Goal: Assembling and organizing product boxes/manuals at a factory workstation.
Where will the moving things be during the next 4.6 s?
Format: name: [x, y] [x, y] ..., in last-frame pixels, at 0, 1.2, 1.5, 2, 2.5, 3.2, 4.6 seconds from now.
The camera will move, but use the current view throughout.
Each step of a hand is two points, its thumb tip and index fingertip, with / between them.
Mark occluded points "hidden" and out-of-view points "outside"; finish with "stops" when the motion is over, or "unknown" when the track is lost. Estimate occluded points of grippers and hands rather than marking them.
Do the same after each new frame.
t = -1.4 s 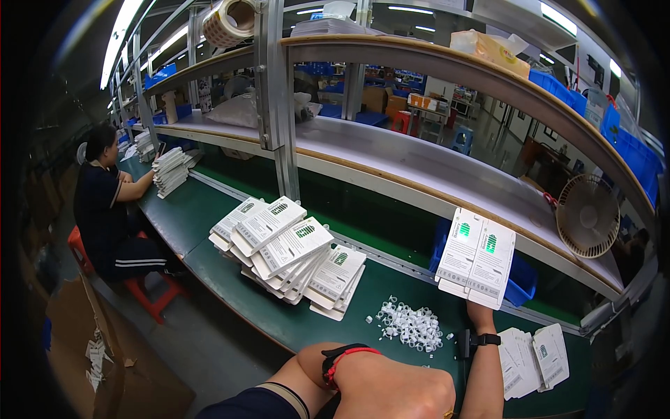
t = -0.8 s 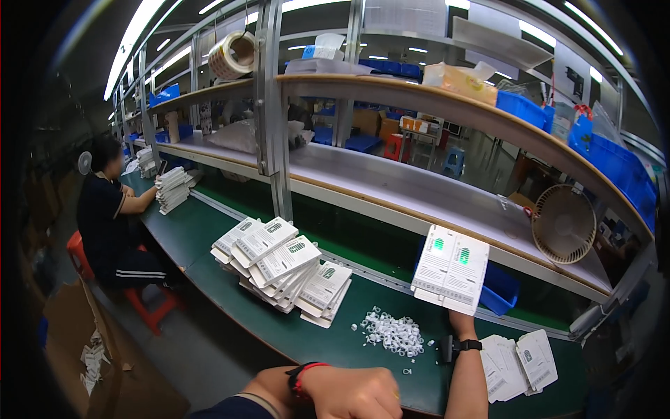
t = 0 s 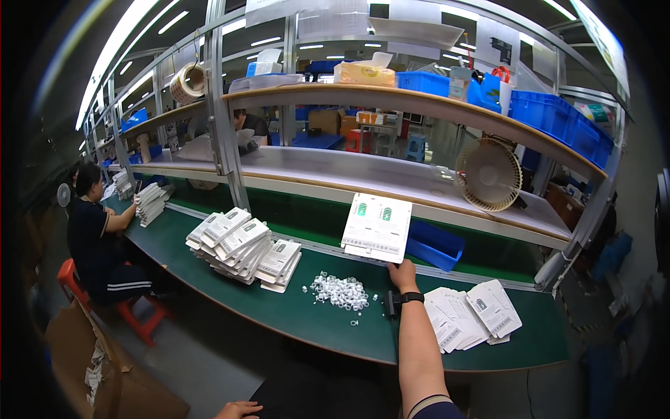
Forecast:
left hand: outside/[258, 411] [215, 377]/[217, 374] [206, 383]/[205, 378] [217, 392]/[214, 385] [258, 320]/[257, 307] [342, 279]/[341, 279] [359, 290]/[358, 289]
right hand: [389, 264]/[391, 263] [391, 264]/[393, 263] [393, 265]/[395, 264] [394, 269]/[396, 268] [399, 271]/[401, 267] [400, 273]/[400, 270] [366, 290]/[368, 288]

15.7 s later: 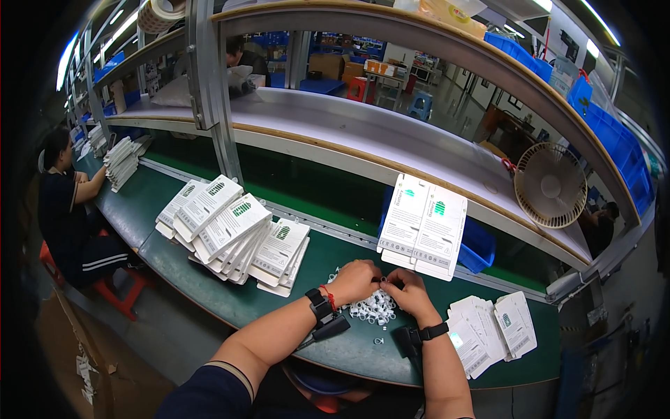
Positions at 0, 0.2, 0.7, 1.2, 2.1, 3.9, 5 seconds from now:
left hand: [377, 285]/[377, 279] [378, 286]/[378, 281] [378, 273]/[377, 272] [385, 276]/[387, 273] stops
right hand: [384, 286]/[389, 283] [388, 282]/[391, 283] [391, 283]/[393, 282] [392, 281]/[392, 281] stops

